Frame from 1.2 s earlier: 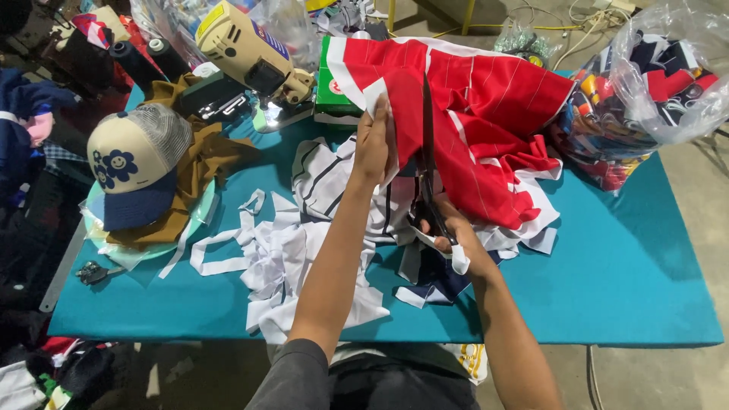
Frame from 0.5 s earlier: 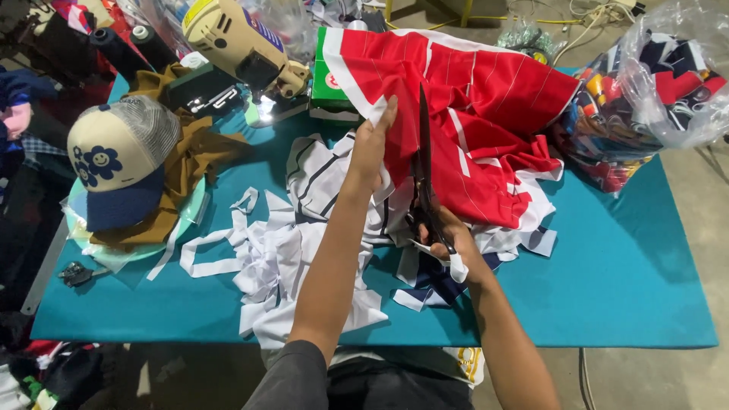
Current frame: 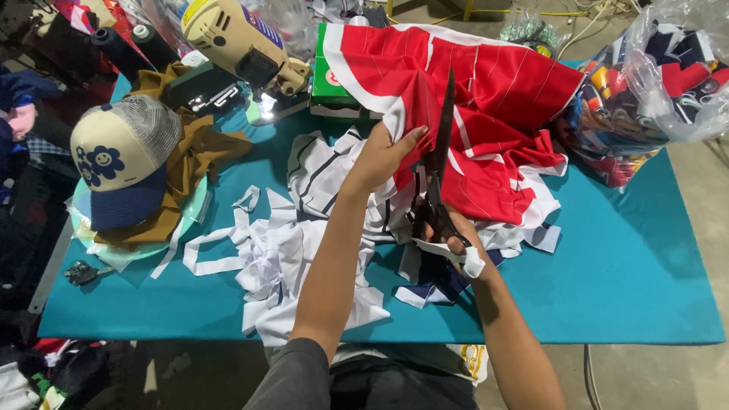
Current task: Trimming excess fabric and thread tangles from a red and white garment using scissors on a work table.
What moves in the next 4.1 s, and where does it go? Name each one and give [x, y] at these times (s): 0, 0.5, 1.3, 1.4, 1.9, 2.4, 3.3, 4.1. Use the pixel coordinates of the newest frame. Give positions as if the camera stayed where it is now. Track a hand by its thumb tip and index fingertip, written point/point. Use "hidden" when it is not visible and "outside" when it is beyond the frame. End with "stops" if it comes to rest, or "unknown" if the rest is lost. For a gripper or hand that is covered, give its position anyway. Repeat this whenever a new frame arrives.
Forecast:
large black tailor's scissors: [436, 171] [423, 178] [430, 178] stops
left hand: [423, 130]/[422, 116] [394, 97]/[395, 99] [369, 93]/[381, 100] [368, 94]/[385, 98] [383, 95]/[389, 93] [375, 104]/[392, 97] [376, 108]/[389, 101] [374, 106]/[385, 99]
right hand: [449, 240]/[429, 225] [434, 254]/[419, 235] [444, 245]/[429, 233] [442, 247]/[428, 232] [440, 250]/[425, 226] [431, 248]/[428, 215] [425, 246]/[427, 214] [424, 246]/[425, 221]

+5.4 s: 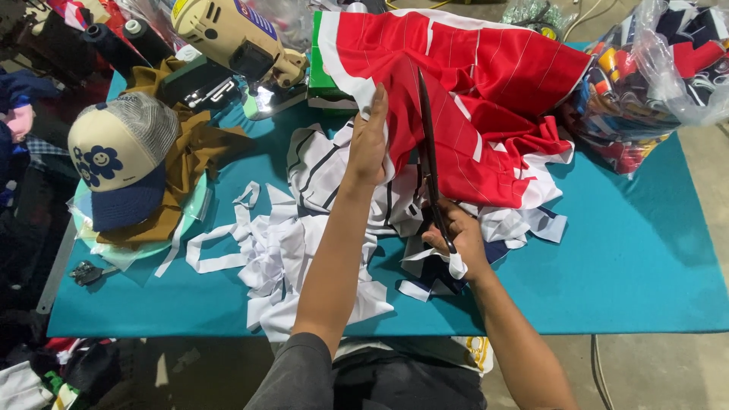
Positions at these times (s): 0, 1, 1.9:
left hand: [369, 96]/[385, 92] [371, 95]/[390, 96] [403, 104]/[417, 97]

